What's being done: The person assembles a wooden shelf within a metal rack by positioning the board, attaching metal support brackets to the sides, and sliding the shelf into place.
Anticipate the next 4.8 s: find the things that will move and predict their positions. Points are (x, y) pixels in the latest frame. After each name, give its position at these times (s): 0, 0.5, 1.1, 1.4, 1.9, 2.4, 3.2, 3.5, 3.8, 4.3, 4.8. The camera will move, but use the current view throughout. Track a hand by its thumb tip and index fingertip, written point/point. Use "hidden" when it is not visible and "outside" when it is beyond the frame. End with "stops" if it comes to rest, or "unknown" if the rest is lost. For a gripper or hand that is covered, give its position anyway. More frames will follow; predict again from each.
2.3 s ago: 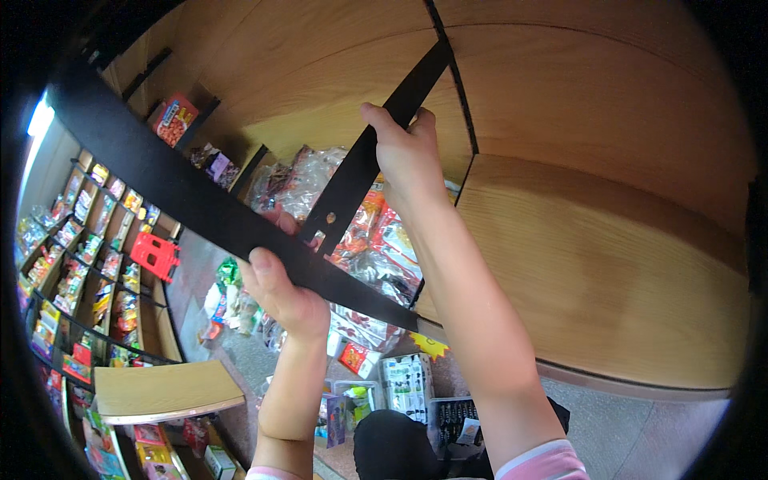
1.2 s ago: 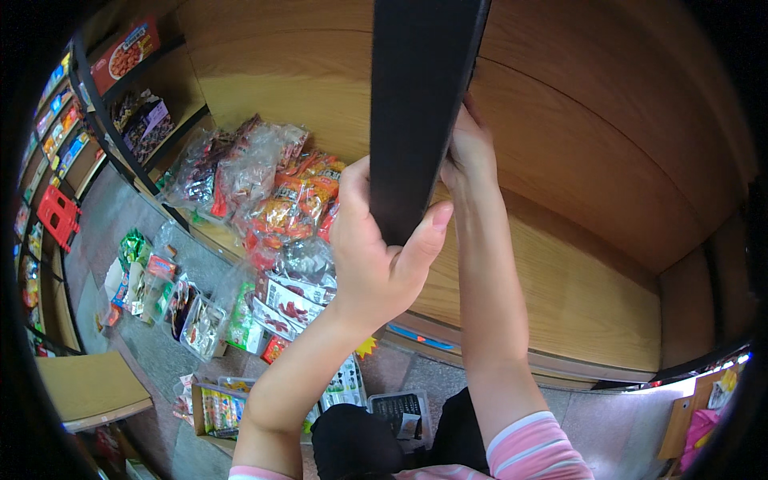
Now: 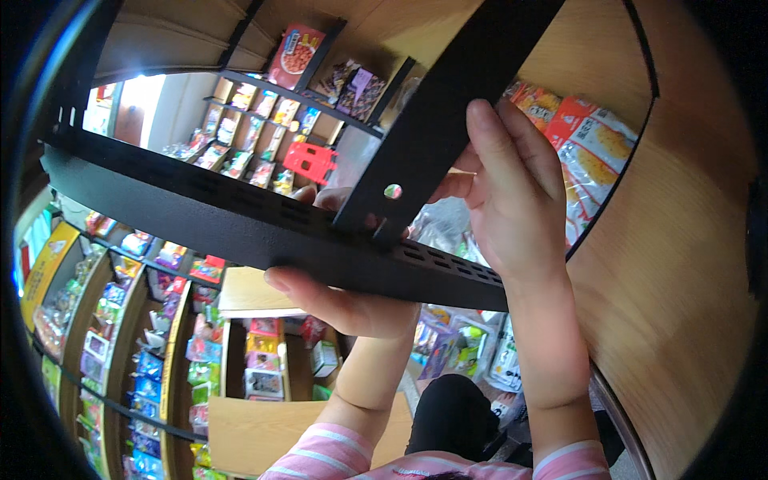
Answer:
flat black metal support bracket: (450, 102) (427, 93) (462, 78) (503, 49) (539, 54) stops
left hand: (256, 289)/(305, 191) (251, 283)/(276, 197) (295, 242)/(326, 176) (351, 250)/(362, 166) (410, 269)/(378, 199) (404, 261)/(374, 183) (426, 263)/(383, 174) (365, 288)/(359, 150) (430, 229)/(440, 207) (500, 352)/(502, 349) (384, 414)/(388, 416)
right hand: (486, 108)/(458, 123) (463, 109)/(445, 138) (479, 116)/(464, 139) (499, 111)/(479, 128) (647, 293)/(650, 283) (628, 308)/(641, 303) (636, 308)/(650, 303) (645, 304)/(655, 302) (647, 302)/(660, 296) (590, 326)/(587, 283) (590, 336)/(600, 277)

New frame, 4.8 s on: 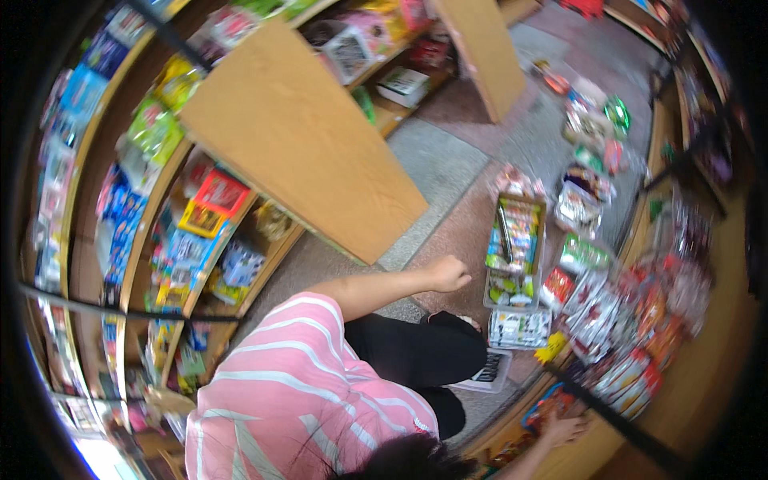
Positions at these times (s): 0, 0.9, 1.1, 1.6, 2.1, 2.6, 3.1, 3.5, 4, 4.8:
wooden shelf board with green label strip: (300, 144) (300, 144) (318, 127) (319, 125) (344, 149) (349, 167) (276, 290) (368, 346) (351, 393) (369, 445)
left hand: (466, 279)/(459, 276) (240, 98)/(234, 93) (229, 91)/(231, 86) (239, 77)/(241, 76) (254, 106)/(266, 104) (253, 157)/(273, 148) (59, 293)/(79, 299) unknown
right hand: (559, 414)/(590, 419) (484, 416)/(488, 418) (442, 440)/(444, 441) (322, 465)/(321, 463) (289, 447)/(287, 442) (277, 383)/(284, 385) (300, 395)/(301, 372) (273, 431)/(296, 418) (254, 469)/(278, 470) outside

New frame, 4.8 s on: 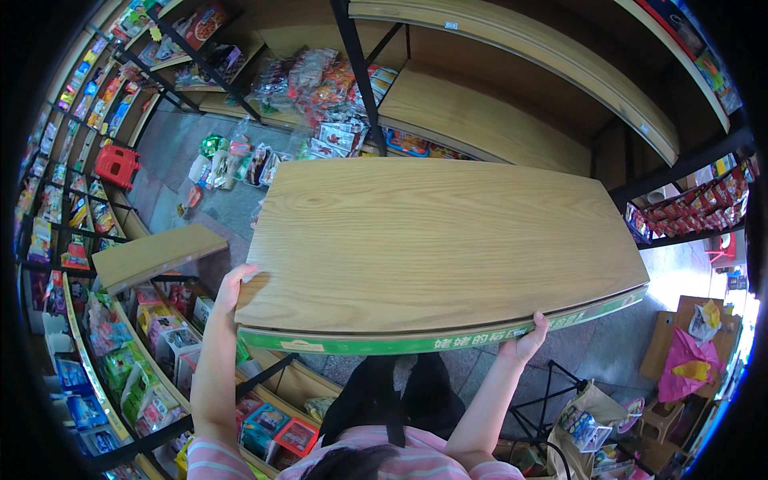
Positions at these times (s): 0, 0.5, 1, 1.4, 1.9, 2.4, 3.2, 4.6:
wooden shelf board with green label strip: (444, 246) (491, 254) (481, 215) (461, 187) (437, 164) (453, 145) (463, 124) (470, 233)
left hand: (248, 261)/(264, 266) (245, 273)/(274, 276) (272, 238)/(281, 240) (320, 233)/(334, 226) (336, 179)/(349, 173) (333, 160)/(345, 149) (335, 94)/(346, 89) (415, 298)/(418, 277)
right hand: (539, 315)/(539, 295) (531, 315)/(536, 297) (532, 293)/(535, 273) (515, 269)/(520, 250) (512, 271)/(521, 258) (496, 247)/(510, 234) (471, 196)/(482, 184) (441, 274)/(425, 274)

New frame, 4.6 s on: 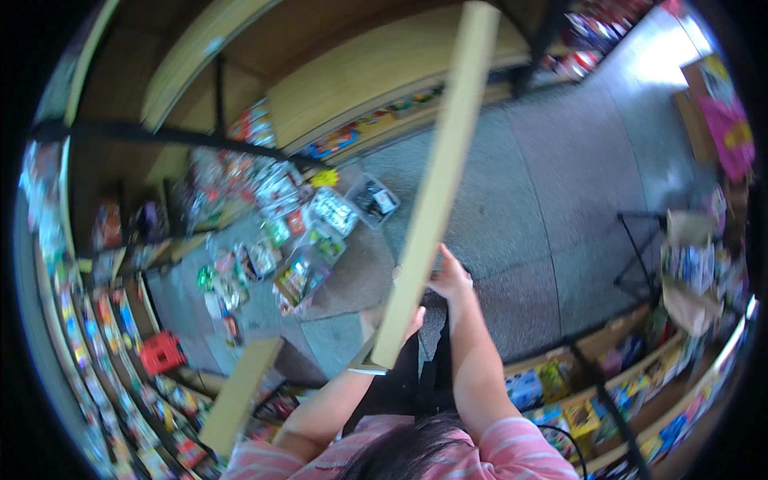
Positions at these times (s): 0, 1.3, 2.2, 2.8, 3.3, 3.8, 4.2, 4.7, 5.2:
wooden shelf board with green label strip: (439, 186) (412, 208) (527, 161) (396, 263) (403, 214) (410, 129) (369, 107) (324, 108) (314, 107)
left hand: (425, 317)/(413, 291) (395, 364)/(383, 302) (536, 209)/(512, 221) (295, 383)/(302, 343) (282, 379)/(288, 368) (318, 291)/(336, 287) (310, 239)/(318, 238) (278, 219)/(280, 218) (267, 224)/(272, 226)
right hand: (448, 244)/(436, 251) (350, 289)/(341, 266) (476, 296)/(470, 292) (536, 288)/(520, 268) (482, 222)/(483, 203) (483, 139)/(476, 118) (488, 88)/(476, 74) (478, 82)/(461, 69) (471, 71)/(455, 60)

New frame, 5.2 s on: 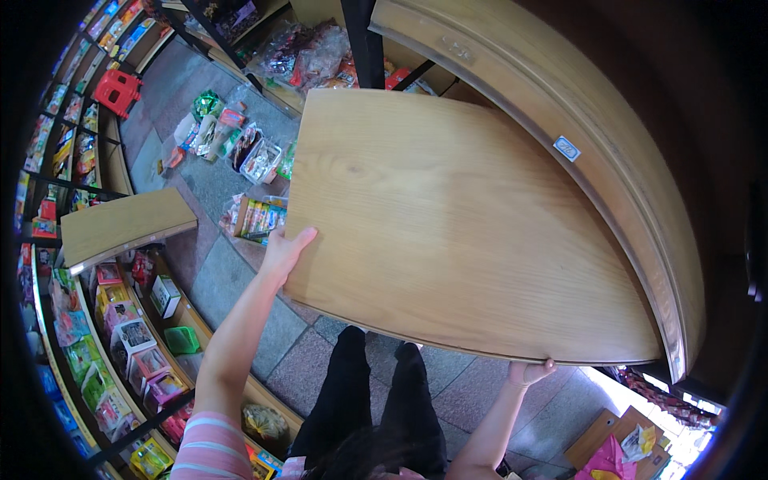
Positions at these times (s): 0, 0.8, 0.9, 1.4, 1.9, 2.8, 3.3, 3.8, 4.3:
wooden shelf board with green label strip: (470, 230) (441, 289) (433, 292) (444, 340) (488, 298) (538, 239) (509, 211) (503, 221) (513, 214)
left hand: (312, 233)/(311, 229) (250, 288)/(252, 282) (247, 273)/(249, 267) (316, 227)/(320, 215) (425, 275)/(437, 247) (418, 147)/(439, 135) (441, 172)/(461, 159) (431, 144)/(458, 131) (438, 144)/(459, 134)
right hand: (549, 362)/(554, 334) (490, 402)/(495, 373) (470, 414)/(478, 386) (439, 467)/(458, 449) (471, 410)/(481, 392) (480, 326)/(503, 303) (485, 358)/(506, 345) (493, 359)/(520, 350) (513, 356)/(536, 344)

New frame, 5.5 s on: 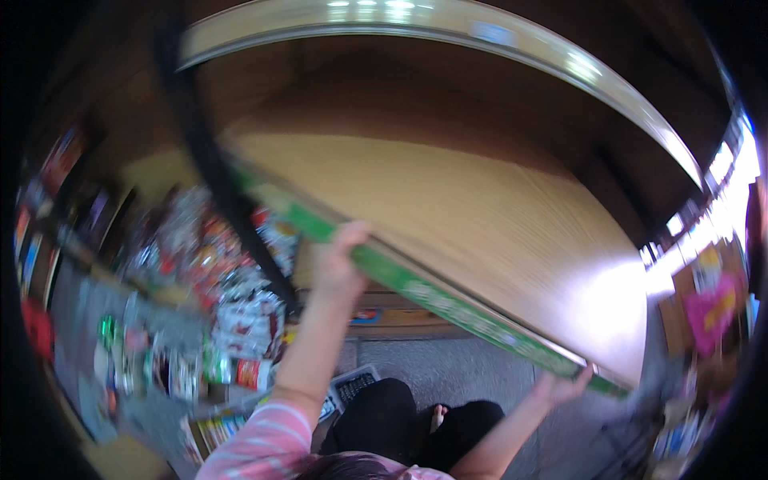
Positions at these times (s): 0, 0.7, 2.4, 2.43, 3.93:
wooden shelf board with green label strip: (444, 216) (449, 211) (425, 196) (429, 195) (441, 144)
left hand: (349, 231)/(353, 223) (340, 212)/(356, 193) (302, 211)/(312, 195) (292, 207)/(303, 191) (374, 158)/(369, 151)
right hand: (592, 363)/(588, 343) (646, 351)/(644, 329) (539, 345)/(546, 305) (534, 339)/(543, 299) (626, 209)/(619, 193)

